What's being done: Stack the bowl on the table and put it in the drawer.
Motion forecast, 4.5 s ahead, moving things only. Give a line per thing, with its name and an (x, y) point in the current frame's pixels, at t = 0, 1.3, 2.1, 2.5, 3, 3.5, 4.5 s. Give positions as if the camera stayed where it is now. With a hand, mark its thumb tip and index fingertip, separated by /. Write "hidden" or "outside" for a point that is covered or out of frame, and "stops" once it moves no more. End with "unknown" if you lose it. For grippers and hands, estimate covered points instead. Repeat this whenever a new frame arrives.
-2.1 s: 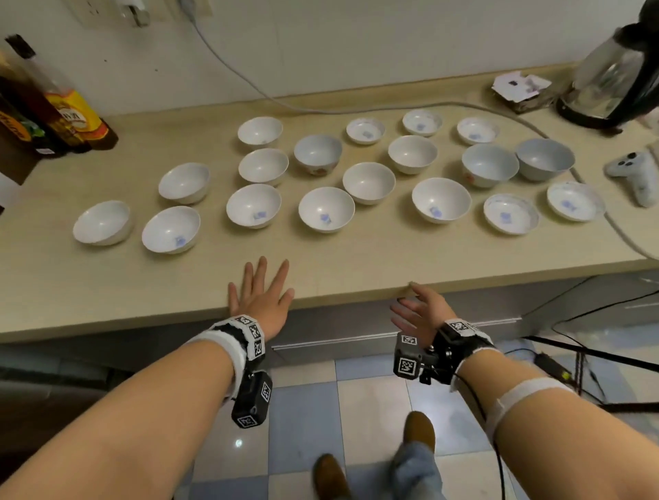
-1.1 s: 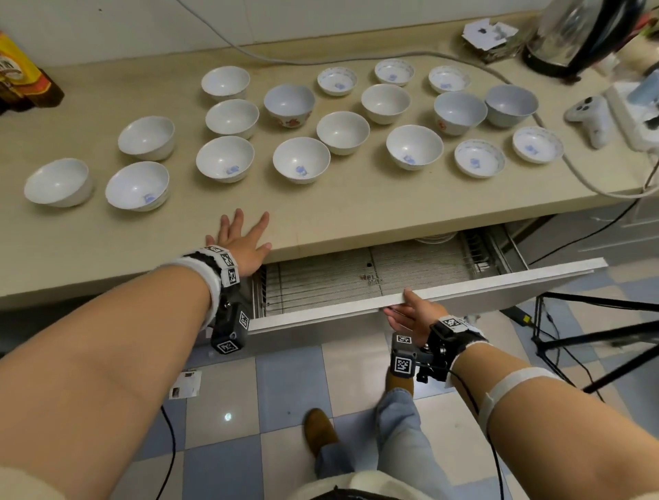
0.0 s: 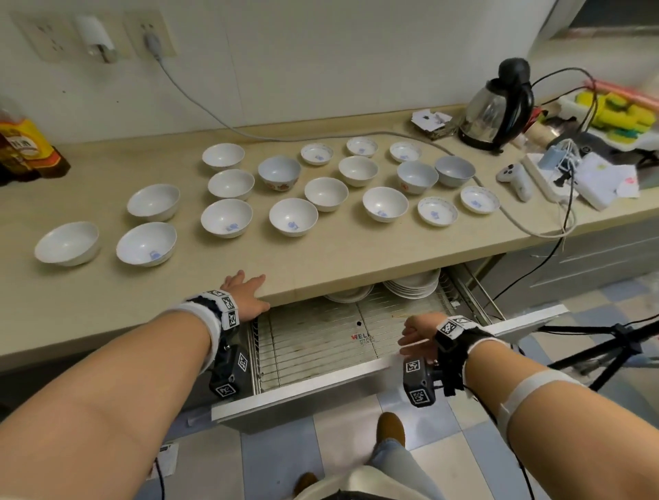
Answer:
drawer with wire rack: (371, 350) (366, 352) (366, 352) (366, 352) (366, 352) (366, 352) (384, 341)
white bowl with blue motif: (293, 216) (239, 193) (227, 210) (262, 216) (280, 236) hidden hidden
white bowl with blue motif: (227, 219) hidden (231, 232) (269, 239) (282, 243) hidden hidden
white bowl with blue motif: (385, 204) (334, 171) (327, 187) (301, 178) (276, 211) (277, 214) (296, 323)
plain white bowl: (326, 194) (326, 194) (328, 199) (299, 194) (279, 226) hidden hidden
left hand: (268, 305)/(259, 277) (227, 215)/(228, 210) (222, 227)/(209, 216) (248, 232)/(246, 215) (256, 208)/(257, 221) (266, 231)/(260, 217) (254, 362)/(253, 377)
right hand: (404, 328)/(402, 335) (351, 177)/(351, 175) (332, 191)/(342, 194) (320, 186)/(317, 183) (292, 207)/(292, 207) (292, 216)/(294, 219) (310, 319)/(292, 321)

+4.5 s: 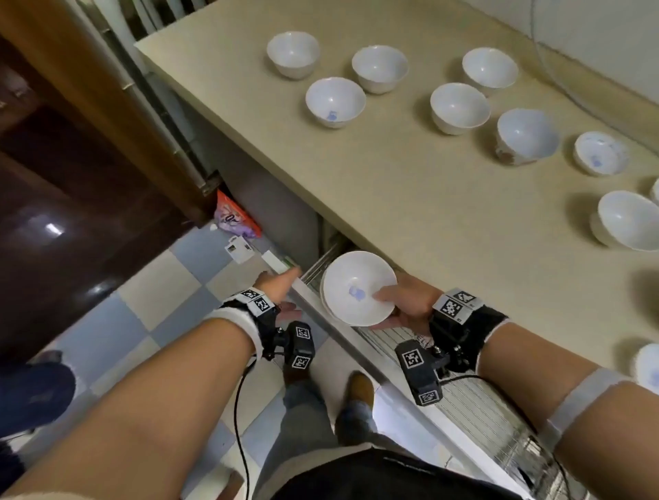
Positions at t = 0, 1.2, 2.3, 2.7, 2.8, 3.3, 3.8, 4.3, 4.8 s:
drawer with wire rack: (422, 381) (367, 353) (374, 325) stops
white bowl with blue motif: (358, 288) (322, 301) (329, 295) stops
plain white bowl: (293, 54) (293, 54) (293, 54) (293, 54) (293, 54) (301, 54) (376, 39) (382, 63) (384, 70)
white bowl with blue motif: (335, 101) (335, 101) (335, 101) (335, 101) (335, 101) (338, 91) (462, 79) (462, 92) (462, 95)
plain white bowl: (380, 68) (380, 68) (380, 68) (380, 68) (380, 68) (380, 68) (380, 68) (380, 68) (373, 84)
plain white bowl: (459, 107) (459, 107) (459, 107) (459, 107) (459, 107) (459, 107) (459, 107) (459, 107) (442, 121)
left hand: (305, 273)/(296, 281) (278, 298)/(265, 291) (256, 153)/(260, 158) (266, 75)/(259, 72) (271, 69)/(264, 67) (278, 54)/(283, 47) (345, 42)/(356, 34) (357, 59)/(363, 55) (356, 69)/(370, 57)
right hand: (372, 299)/(362, 282) (326, 307)/(331, 302) (338, 169)/(337, 173) (350, 125)/(357, 130) (348, 117)/(359, 125) (347, 108)/(357, 105) (461, 110)/(477, 107) (469, 110)/(482, 116) (466, 116)/(475, 118)

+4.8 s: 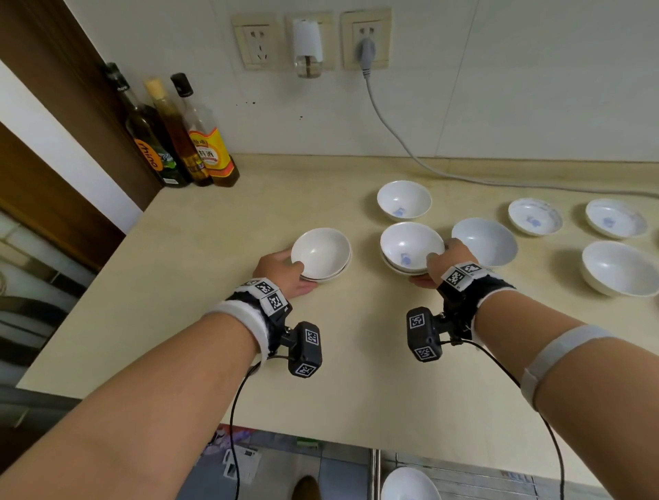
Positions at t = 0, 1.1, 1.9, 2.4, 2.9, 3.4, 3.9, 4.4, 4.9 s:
drawer with wire rack: (484, 482) (484, 482) (484, 482) outside outside outside outside stops
plain white bowl: (321, 253) (372, 320) hidden hidden hidden hidden hidden hidden hidden
white bowl with blue motif: (412, 245) (372, 285) (442, 470) outside outside outside outside stops
plain white bowl: (324, 276) (366, 329) hidden hidden hidden hidden hidden hidden hidden
plain white bowl: (407, 270) (370, 318) hidden hidden hidden hidden hidden hidden hidden
left hand: (300, 273)/(301, 249) (354, 306)/(352, 286) outside/(349, 489) outside outside outside outside (468, 454)/(476, 463) (502, 293)/(471, 293)
right hand: (429, 261)/(435, 255) (395, 291)/(401, 279) (483, 499)/(432, 459) outside outside outside outside (592, 481)/(563, 472) outside/(655, 311)

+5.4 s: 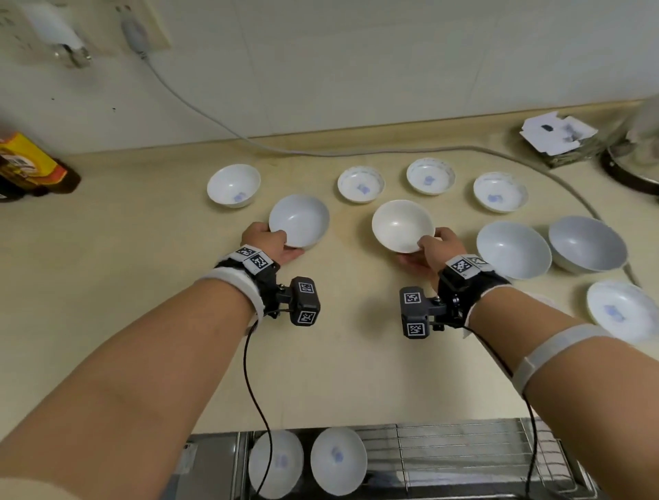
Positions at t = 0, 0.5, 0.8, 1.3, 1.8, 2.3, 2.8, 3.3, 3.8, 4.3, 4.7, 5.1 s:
white bowl with blue motif: (234, 186) (234, 186) (242, 197) (315, 236) (436, 278) (444, 285) (444, 284) (438, 286) (446, 284) (453, 282) stops
grey bowl with red pattern: (299, 221) (218, 177) (231, 180) (313, 212) (426, 250) (432, 255) (434, 255) (435, 281) (441, 278) (446, 277) stops
plain white bowl: (403, 226) (341, 222) (336, 219) (458, 220) (520, 241) (514, 247) (509, 234) (438, 248) (434, 247) (436, 244) (442, 244) (444, 267)
grey bowl with red pattern: (513, 249) (513, 249) (513, 249) (513, 249) (513, 249) (512, 275) (502, 263) (438, 277) (440, 274) (444, 272) stops
grey bowl: (587, 244) (587, 244) (587, 244) (587, 244) (587, 244) (587, 244) (587, 244) (587, 244) (587, 244) (566, 241) (477, 197) (446, 234)
left hand: (288, 243)/(283, 233) (214, 194)/(205, 194) (215, 193)/(215, 192) (293, 225)/(296, 216) (410, 271)/(405, 254) (421, 278)/(410, 259) (418, 265)/(409, 250) (416, 237)/(408, 253) (420, 267)/(411, 248) (429, 264)/(420, 243) (430, 244)/(421, 252) (437, 228)/(416, 245)
right hand: (421, 247)/(424, 232) (358, 239)/(362, 227) (351, 235)/(354, 224) (482, 241)/(488, 228) (550, 254)/(549, 245) (541, 265)/(557, 250) (539, 252)/(534, 246) (472, 248)/(463, 239) (534, 225)/(538, 223) (616, 253)/(615, 244) (539, 202)/(525, 187) (492, 228)/(482, 218)

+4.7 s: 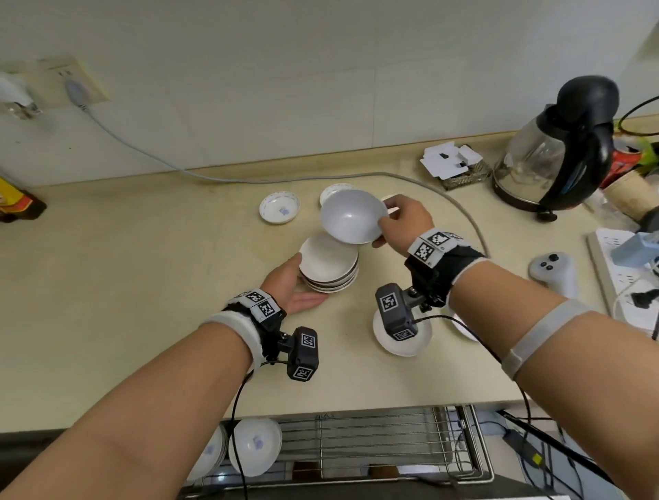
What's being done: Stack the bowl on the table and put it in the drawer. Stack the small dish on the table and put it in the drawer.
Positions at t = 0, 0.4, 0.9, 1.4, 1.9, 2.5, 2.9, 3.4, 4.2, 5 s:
drawer with wire rack: (340, 452) (340, 452) (340, 452) (340, 452) (340, 452) (334, 460) (324, 478) (317, 483) (318, 496) outside
white bowl with blue motif: (332, 290) (329, 289) (329, 289) (285, 359) hidden hidden hidden hidden hidden hidden
grey bowl with red pattern: (332, 286) (329, 285) (329, 285) (283, 355) hidden hidden hidden hidden hidden hidden
plain white bowl: (328, 258) (328, 277) (329, 279) hidden hidden hidden hidden hidden hidden hidden
grey bowl with red pattern: (331, 281) (328, 281) (327, 283) (282, 351) hidden hidden hidden hidden hidden hidden
grey bowl: (353, 216) (330, 249) (330, 253) (269, 318) (230, 428) (241, 466) (274, 467) (311, 461) (314, 464) outside
left hand: (307, 257)/(310, 265) (308, 243)/(308, 258) (312, 270)/(315, 253) (250, 344)/(250, 316) (163, 458)/(188, 456) (222, 485)/(202, 493) outside outside outside (213, 451)/(213, 447)
right hand: (387, 220)/(382, 208) (353, 242)/(352, 235) (342, 257)/(351, 256) (288, 323)/(281, 307) (252, 440)/(227, 418) (255, 479)/(236, 461) (287, 479)/(276, 463) (325, 472)/(321, 449) (323, 467)/(323, 450) (300, 455)/(286, 450)

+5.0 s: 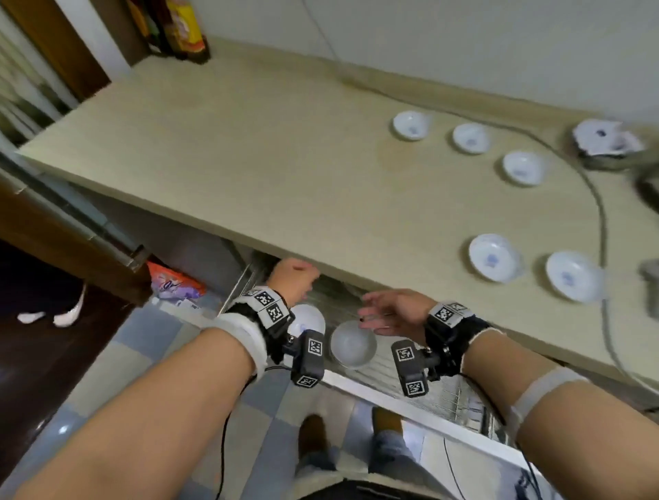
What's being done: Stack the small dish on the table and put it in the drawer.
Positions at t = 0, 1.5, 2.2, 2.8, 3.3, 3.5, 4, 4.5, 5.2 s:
drawer with wire rack: (371, 361) (371, 361) (371, 361) (371, 361) (371, 361) (371, 361) (371, 361) (371, 361) (347, 350)
small white and blue dish: (411, 125) (411, 125) (411, 125) hidden hidden hidden (412, 168) (418, 262) hidden
small white and blue dish: (471, 138) hidden hidden hidden hidden hidden (412, 163) (421, 259) hidden
small white and blue dish: (524, 167) hidden hidden hidden hidden hidden (412, 166) (419, 258) hidden
small white and blue dish: (494, 257) (482, 132) (476, 138) (419, 119) (416, 135) (415, 142) (412, 161) (423, 257) hidden
small white and blue dish: (575, 275) (528, 156) (519, 161) (451, 104) (405, 112) (406, 112) (415, 139) (429, 230) (427, 359)
left hand: (313, 274)/(313, 272) (487, 153)/(476, 111) (482, 154)/(479, 118) (425, 134)/(415, 94) (388, 133)/(379, 108) (392, 113)/(391, 117) (394, 140)/(402, 133) (387, 205)/(389, 224) (306, 346)/(271, 343)
right hand: (375, 309)/(362, 303) (512, 169)/(550, 141) (500, 173)/(533, 149) (437, 119)/(465, 88) (396, 125)/(414, 93) (393, 125)/(418, 95) (432, 138)/(427, 139) (453, 241)/(433, 233) (451, 368)/(428, 354)

